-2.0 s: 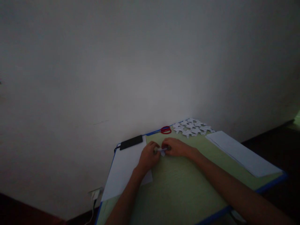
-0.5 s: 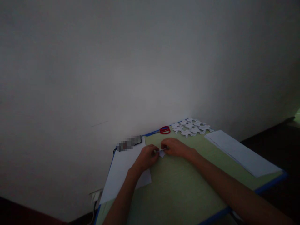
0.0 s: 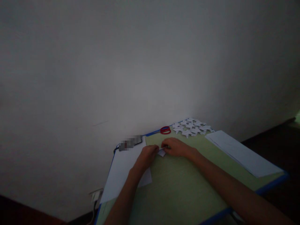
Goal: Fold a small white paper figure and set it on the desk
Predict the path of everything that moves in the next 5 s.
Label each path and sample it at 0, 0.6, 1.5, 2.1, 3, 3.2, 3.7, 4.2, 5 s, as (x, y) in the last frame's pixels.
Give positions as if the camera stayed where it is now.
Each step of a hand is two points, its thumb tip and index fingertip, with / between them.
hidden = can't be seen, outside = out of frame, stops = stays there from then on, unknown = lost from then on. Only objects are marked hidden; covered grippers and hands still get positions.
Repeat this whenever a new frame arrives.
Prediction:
small white folded paper figure: (162, 151) (163, 151) (163, 153) (164, 153) (162, 153) (163, 153) (162, 152) (161, 146) (159, 141)
left hand: (158, 150)/(160, 151) (157, 151)/(161, 152) (157, 151)/(161, 152) (158, 151)/(160, 150) (158, 153)/(156, 150) (158, 157)/(151, 151) (159, 153)/(156, 151) (160, 146)/(158, 144) (157, 142)/(156, 141)
right hand: (165, 150)/(162, 149) (165, 151)/(163, 150) (165, 150)/(164, 150) (166, 149)/(163, 150) (162, 154)/(165, 147) (162, 153)/(168, 145) (164, 154)/(159, 150) (158, 147)/(158, 145) (158, 141)/(158, 141)

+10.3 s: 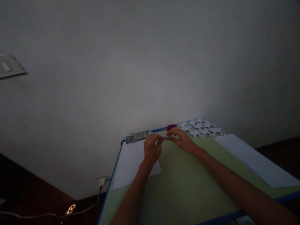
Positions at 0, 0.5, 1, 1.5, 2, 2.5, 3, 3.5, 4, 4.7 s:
right hand: (167, 137)/(167, 136) (167, 138)/(167, 137) (168, 139)/(166, 137) (167, 139)/(166, 139) (167, 141)/(164, 139) (167, 142)/(163, 138) (167, 142)/(166, 140) (166, 140)/(167, 140) (166, 141)/(168, 142) (167, 137)/(168, 138)

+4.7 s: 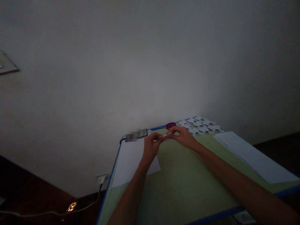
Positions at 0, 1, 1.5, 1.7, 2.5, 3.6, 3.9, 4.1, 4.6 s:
small white folded paper figure: (165, 136) (165, 135) (165, 136) (165, 137) (165, 145) (161, 141) stops
left hand: (166, 136)/(164, 139) (167, 136)/(165, 135) (163, 139)/(165, 138) (161, 139)/(163, 137) (153, 141)/(158, 136) (150, 139)/(153, 134) stops
right hand: (166, 135)/(167, 136) (166, 131)/(167, 132) (165, 138)/(164, 135) (167, 138)/(163, 135) (171, 146)/(164, 142) (173, 155)/(169, 151) (164, 153)/(164, 143) (158, 152)/(162, 139) (159, 157)/(163, 145)

